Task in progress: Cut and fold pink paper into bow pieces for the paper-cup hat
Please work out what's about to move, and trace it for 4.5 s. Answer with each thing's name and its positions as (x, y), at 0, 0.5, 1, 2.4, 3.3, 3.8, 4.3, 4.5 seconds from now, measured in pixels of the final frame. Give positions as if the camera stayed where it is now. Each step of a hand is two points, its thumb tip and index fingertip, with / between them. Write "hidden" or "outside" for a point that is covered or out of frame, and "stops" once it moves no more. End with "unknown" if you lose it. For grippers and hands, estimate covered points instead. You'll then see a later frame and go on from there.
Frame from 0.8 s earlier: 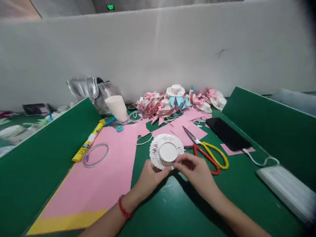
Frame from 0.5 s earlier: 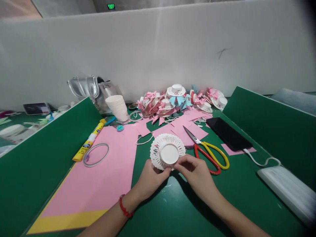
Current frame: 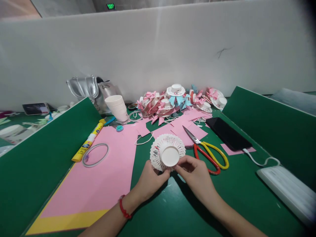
white paper-cup hat: (168, 154) (165, 150) (165, 156) (167, 168) (169, 175) (177, 178) (176, 184) (176, 186)
left hand: (172, 167)/(175, 156) (173, 164)/(173, 155) (176, 169)/(172, 155) (162, 160)/(162, 162) (167, 163)/(170, 165) (174, 170)/(173, 162) (173, 167)/(176, 172) (173, 167)/(175, 174)
right hand: (173, 165)/(175, 167) (173, 162)/(172, 163) (176, 160)/(177, 163) (180, 158)/(184, 161) (180, 162)/(176, 163) (181, 163)/(180, 161) (179, 163)/(176, 160) (178, 163)/(176, 166)

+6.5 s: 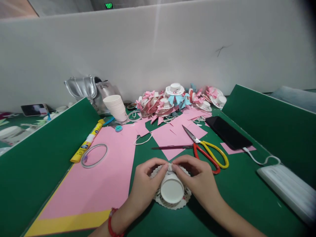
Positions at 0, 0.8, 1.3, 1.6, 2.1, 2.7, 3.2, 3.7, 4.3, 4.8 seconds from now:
white paper-cup hat: (172, 189) (171, 178) (167, 177) (172, 161) (150, 156) (145, 145) (146, 145) (150, 142) stops
small pink paper sheet: (172, 140) (172, 140) (172, 140) (172, 140) (172, 140) (170, 137) (170, 131) (184, 112) (155, 161) (160, 167)
pink and black craft knife: (173, 147) (173, 147) (173, 147) (173, 147) (173, 147) (168, 141) (170, 135) (207, 99) (201, 141) (189, 131)
red and yellow scissors: (202, 147) (202, 147) (202, 147) (202, 147) (202, 147) (202, 147) (202, 147) (202, 147) (202, 147) (193, 138)
left hand: (168, 165)/(171, 167) (166, 160)/(168, 165) (162, 157)/(165, 157) (161, 156)/(160, 150) (142, 144)/(145, 140) (134, 142)/(136, 137) (141, 147)/(144, 147) (155, 154)/(155, 143) (160, 159)/(158, 146) (167, 169)/(163, 153)
right hand: (176, 167)/(172, 167) (177, 161)/(177, 156) (174, 162)/(175, 157) (182, 152)/(182, 149) (182, 147)/(177, 143) (171, 161)/(173, 144) (183, 142)/(177, 141) (191, 123)/(191, 125) (196, 160)/(199, 151) (199, 142)/(194, 135)

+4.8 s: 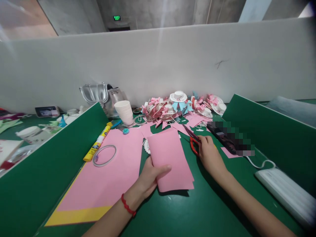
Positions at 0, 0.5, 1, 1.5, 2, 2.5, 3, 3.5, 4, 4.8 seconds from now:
small pink paper sheet: (171, 161) (171, 161) (171, 155) (169, 162) (176, 174) (179, 172) (180, 172) (180, 172) (180, 174) (180, 176)
pink and black craft knife: (192, 134) (190, 136) (188, 139) (185, 142) stops
left hand: (173, 167)/(169, 153) (173, 166)/(168, 157) (157, 148)/(149, 135) (174, 169)/(173, 153) (172, 162)/(169, 156) (168, 163)/(166, 165) (168, 162)/(165, 166) (168, 163)/(165, 168) stops
right hand: (201, 145)/(197, 139) (190, 146)/(187, 148) (180, 161)/(185, 147) (191, 155)/(184, 158) (186, 152)/(191, 158) (194, 156)/(192, 162) (194, 156)/(194, 161) stops

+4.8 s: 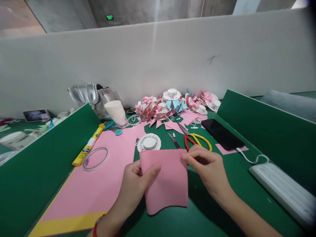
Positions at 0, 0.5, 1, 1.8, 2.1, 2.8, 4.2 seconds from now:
small pink paper sheet: (166, 180) (166, 189) (163, 194) (160, 187) (161, 186) (164, 182) (164, 177)
left hand: (160, 165)/(157, 171) (159, 164)/(158, 164) (151, 153)/(154, 153) (149, 153)/(151, 153) (149, 153)/(152, 154) (161, 161)/(162, 162) (160, 163)/(161, 165)
right hand: (183, 156)/(185, 164) (181, 157)/(185, 167) (178, 157)/(182, 165) (191, 140)/(188, 142) (174, 156)/(177, 162) (179, 157)/(182, 163) (180, 159)/(183, 167)

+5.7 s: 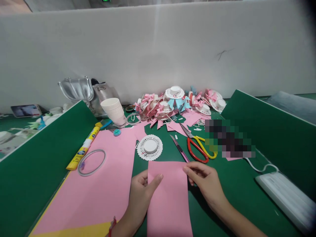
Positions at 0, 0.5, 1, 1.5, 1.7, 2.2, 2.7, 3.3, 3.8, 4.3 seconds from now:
small pink paper sheet: (168, 199) (170, 201) (173, 199) (180, 202) (178, 199) (175, 201) stops
left hand: (165, 175)/(164, 175) (165, 171)/(162, 175) (175, 195)/(183, 178) (179, 194)/(173, 169) (178, 198)/(172, 167) (168, 204)/(163, 173) (168, 204)/(164, 173) (170, 207)/(164, 174) unknown
right hand: (183, 168)/(184, 171) (183, 168)/(183, 174) (181, 171)/(181, 179) (185, 168)/(187, 176) (185, 165)/(188, 173) (194, 157)/(194, 159) (229, 141)/(226, 132) (175, 182)/(165, 169) (176, 181)/(166, 168) (176, 180)/(167, 167)

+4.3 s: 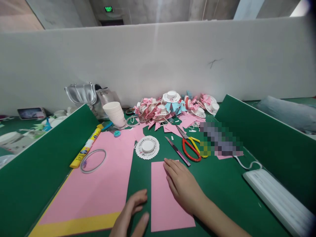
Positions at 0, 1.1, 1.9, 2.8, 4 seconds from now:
small pink paper sheet: (169, 196) (169, 191) (162, 173) stops
left hand: (143, 209)/(149, 194) (160, 181)/(155, 165) (151, 161)/(150, 173) (152, 160)/(152, 173) (152, 161)/(154, 173)
right hand: (170, 176)/(162, 165) (201, 151)/(196, 148) (237, 144)/(231, 143) (234, 142)/(228, 140) (230, 137)/(225, 135)

